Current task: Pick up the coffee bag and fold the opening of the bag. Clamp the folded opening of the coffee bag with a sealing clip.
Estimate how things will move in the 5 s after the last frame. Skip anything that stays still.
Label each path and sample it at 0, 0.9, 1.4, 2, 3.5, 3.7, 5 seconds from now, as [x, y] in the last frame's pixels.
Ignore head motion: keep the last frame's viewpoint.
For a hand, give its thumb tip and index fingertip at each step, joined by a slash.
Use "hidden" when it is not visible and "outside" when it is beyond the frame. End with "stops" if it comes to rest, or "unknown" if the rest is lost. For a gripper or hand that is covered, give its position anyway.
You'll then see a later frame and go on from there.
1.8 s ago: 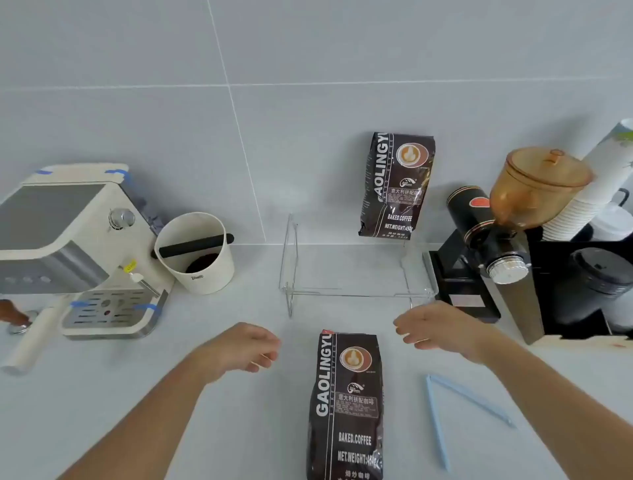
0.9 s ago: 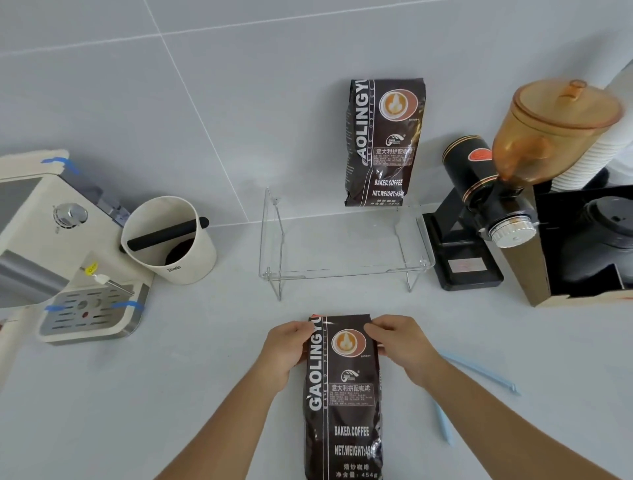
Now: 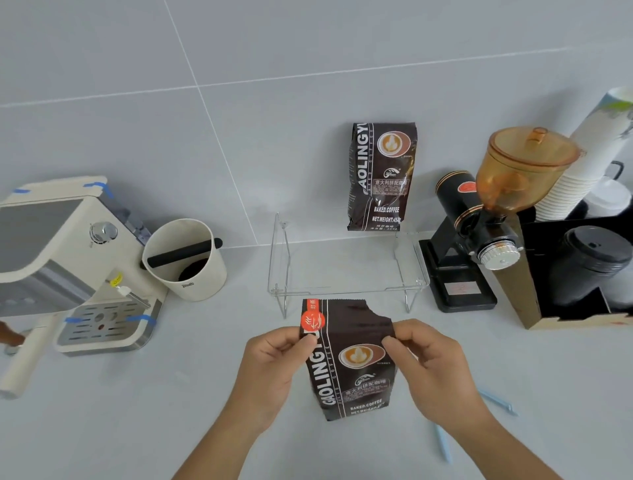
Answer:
dark brown coffee bag: [351, 364] [350, 366] [352, 371] [351, 393] [362, 400] [363, 400] [358, 382]
light blue sealing clip: [487, 398] [487, 398] [487, 398] [487, 398] [487, 398] [450, 381] [347, 350]
left hand: [312, 339]/[322, 338] [308, 322]/[317, 338] [317, 344]/[310, 302] [320, 354]/[325, 353] [327, 374]/[337, 374] [329, 376]/[337, 372] [317, 354]/[333, 354]
right hand: [386, 341]/[382, 347] [366, 330]/[382, 323] [368, 340]/[362, 316] [362, 351]/[362, 360] [453, 362]/[443, 350] [470, 385]/[464, 373] [383, 324]/[367, 314]

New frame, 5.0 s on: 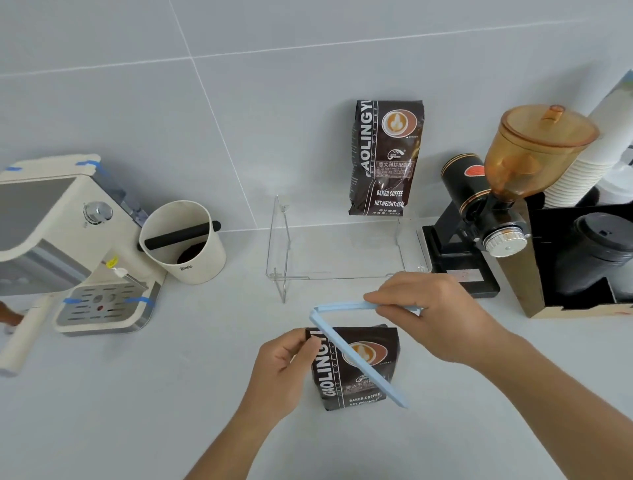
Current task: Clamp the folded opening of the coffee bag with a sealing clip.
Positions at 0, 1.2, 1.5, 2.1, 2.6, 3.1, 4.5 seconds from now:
light blue sealing clip: [341, 336] [289, 373] [291, 383] [280, 395] [294, 396] [306, 390] [290, 376]
left hand: [313, 339]/[330, 339] [311, 367]/[314, 317] [302, 371]/[318, 322] [294, 372]/[314, 330] [310, 364]/[321, 336] [312, 360]/[317, 331] [316, 365]/[314, 333]
right hand: [382, 309]/[365, 299] [358, 315]/[341, 315] [360, 318]/[343, 317] [361, 319]/[344, 318] [351, 319]/[335, 320] [356, 326]/[346, 325] [355, 342]/[352, 326]

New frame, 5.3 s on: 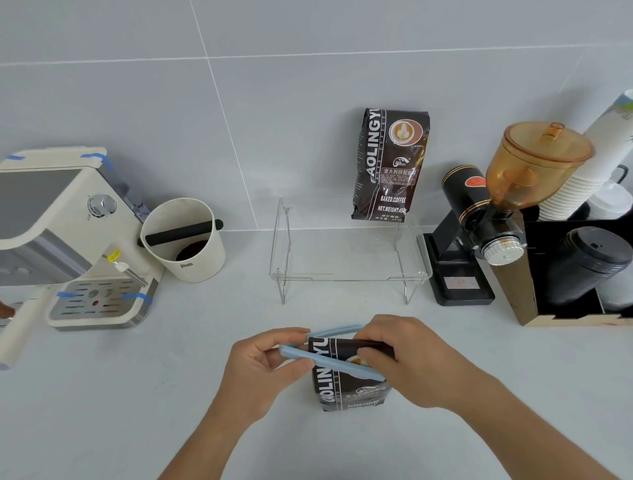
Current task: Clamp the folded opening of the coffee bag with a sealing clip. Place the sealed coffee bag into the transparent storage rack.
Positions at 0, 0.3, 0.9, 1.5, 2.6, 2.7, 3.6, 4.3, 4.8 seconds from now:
dark brown coffee bag: [350, 376] [351, 376] [356, 377] [360, 377] [362, 382] [361, 383] [351, 375] [350, 322] [333, 213]
light blue sealing clip: [333, 360] [334, 354] [346, 356] [357, 355] [370, 353] [370, 352] [352, 348] [354, 284] [338, 164]
left hand: [309, 365]/[306, 339] [304, 361]/[305, 343] [320, 364]/[315, 340] [332, 365]/[328, 342] [354, 349]/[358, 340] [352, 350]/[355, 343] [331, 401]/[327, 356] [322, 352]/[320, 313] [304, 247]/[296, 212]
right hand: [360, 348]/[358, 356] [361, 348]/[357, 351] [371, 342]/[362, 345] [373, 358]/[364, 330] [395, 356]/[392, 353] [395, 353]/[393, 353] [374, 389]/[363, 346] [374, 342]/[368, 306] [356, 236]/[353, 207]

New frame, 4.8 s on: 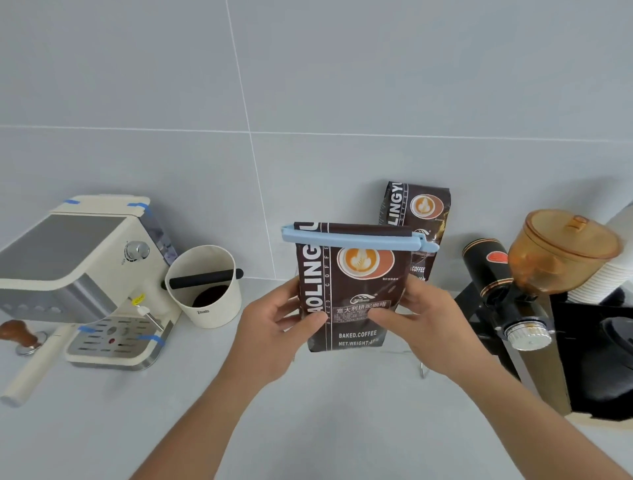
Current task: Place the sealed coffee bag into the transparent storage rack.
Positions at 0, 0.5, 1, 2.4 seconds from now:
dark brown coffee bag: [351, 287] [342, 245] [334, 243] [336, 237]
light blue sealing clip: [359, 240] [347, 207] [336, 204] [338, 189]
left hand: [319, 318]/[314, 280] [321, 261]/[322, 237] [316, 262]/[313, 239] [320, 256]/[317, 239]
right hand: [372, 312]/[371, 284] [355, 264]/[356, 239] [352, 260]/[352, 228] [352, 259]/[354, 234]

